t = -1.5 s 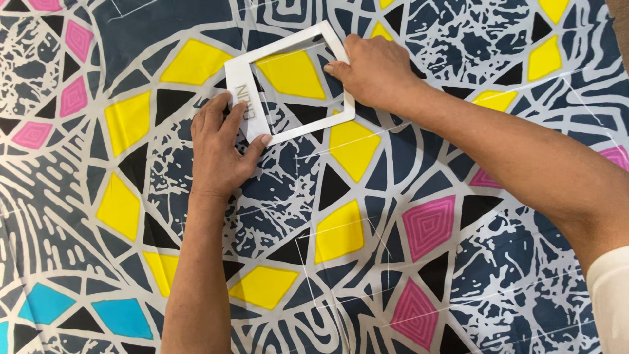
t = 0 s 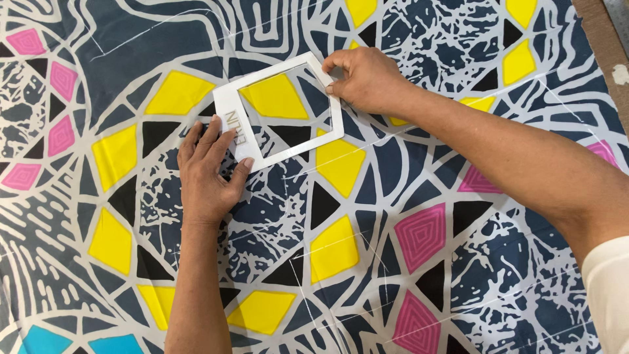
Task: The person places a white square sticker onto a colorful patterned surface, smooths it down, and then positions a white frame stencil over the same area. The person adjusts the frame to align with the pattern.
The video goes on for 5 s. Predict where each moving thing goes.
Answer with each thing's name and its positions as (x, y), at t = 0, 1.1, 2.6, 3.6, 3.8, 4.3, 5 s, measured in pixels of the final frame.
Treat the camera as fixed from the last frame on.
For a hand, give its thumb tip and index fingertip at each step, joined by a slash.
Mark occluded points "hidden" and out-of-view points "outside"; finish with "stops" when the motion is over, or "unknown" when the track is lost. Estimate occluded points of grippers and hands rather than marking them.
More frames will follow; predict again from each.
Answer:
small white tailor's chalk: hidden hidden (271, 112) hidden hidden hidden (255, 165)
left hand: (251, 164)/(234, 137) (253, 164)/(236, 138) (251, 163)/(240, 133) (259, 157)/(250, 129) (260, 156)/(251, 128) (262, 156)/(252, 127) (254, 149)/(253, 126)
right hand: (328, 91)/(327, 72) (328, 89)/(326, 69) (270, 113)/(266, 106) (262, 112)/(264, 114) (267, 133)/(270, 134) (270, 136)/(273, 136) (263, 166)/(258, 164)

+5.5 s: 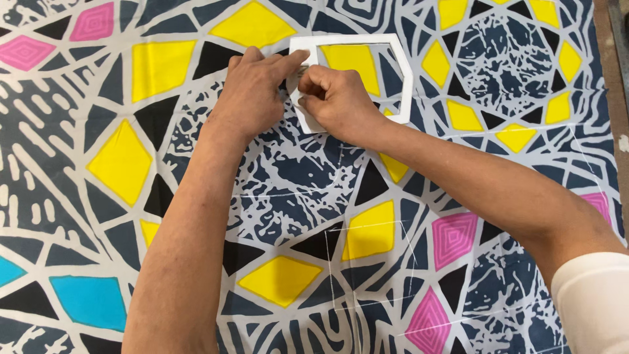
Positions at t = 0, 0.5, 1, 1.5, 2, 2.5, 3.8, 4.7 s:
white frame stencil: (350, 83) (360, 83) (362, 83) (359, 73) (341, 60) (347, 56) (335, 68) (333, 73)
small white tailor's chalk: hidden hidden hidden (326, 83) hidden hidden (275, 12) hidden
left hand: (270, 97)/(302, 54) (275, 90)/(312, 38) (284, 84)/(317, 57) (307, 91)/(308, 71) (293, 86)/(292, 68) (286, 88)/(287, 79) (282, 94)/(282, 79) (268, 106)/(307, 72)
right hand: (301, 100)/(304, 95) (307, 82)/(305, 79) (313, 95)/(313, 94) (334, 78)/(336, 78) (292, 47)/(273, 42) (280, 62)/(278, 58) (283, 8)/(282, 8) (380, 29)/(375, 21)

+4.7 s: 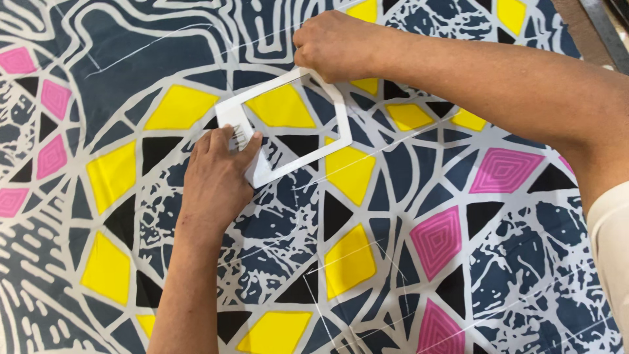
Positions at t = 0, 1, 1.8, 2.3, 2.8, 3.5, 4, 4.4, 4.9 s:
small white tailor's chalk: hidden hidden (386, 129) (342, 75) (316, 76) hidden hidden (436, 176) (525, 265)
left hand: (238, 177)/(260, 137) (241, 187)/(240, 152) (257, 175)/(250, 138) (333, 130)/(320, 93) (343, 129)/(326, 91) (338, 131)/(325, 90) (336, 132)/(324, 87) (308, 120)/(284, 86) (270, 150)/(225, 149)
right hand: (318, 65)/(311, 60) (265, 205)/(259, 207) (399, 129)/(395, 126) (347, 73)/(344, 68) (321, 66)/(319, 66) (354, 100)/(350, 97) (358, 140)/(356, 143) (439, 181)/(431, 169) (532, 271)/(521, 264)

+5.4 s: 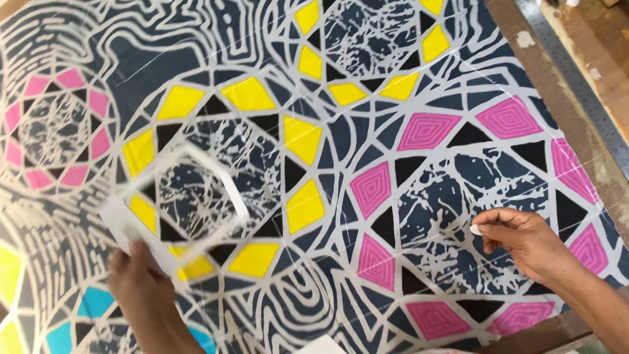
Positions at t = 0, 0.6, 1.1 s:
white frame stencil: (175, 210) outside (319, 345)
small white tailor's chalk: (477, 229) (463, 289) (467, 301)
left hand: (131, 243)/(135, 257) outside outside
right hand: (484, 228)/(475, 225) (468, 280)/(465, 284) (463, 291)/(464, 293)

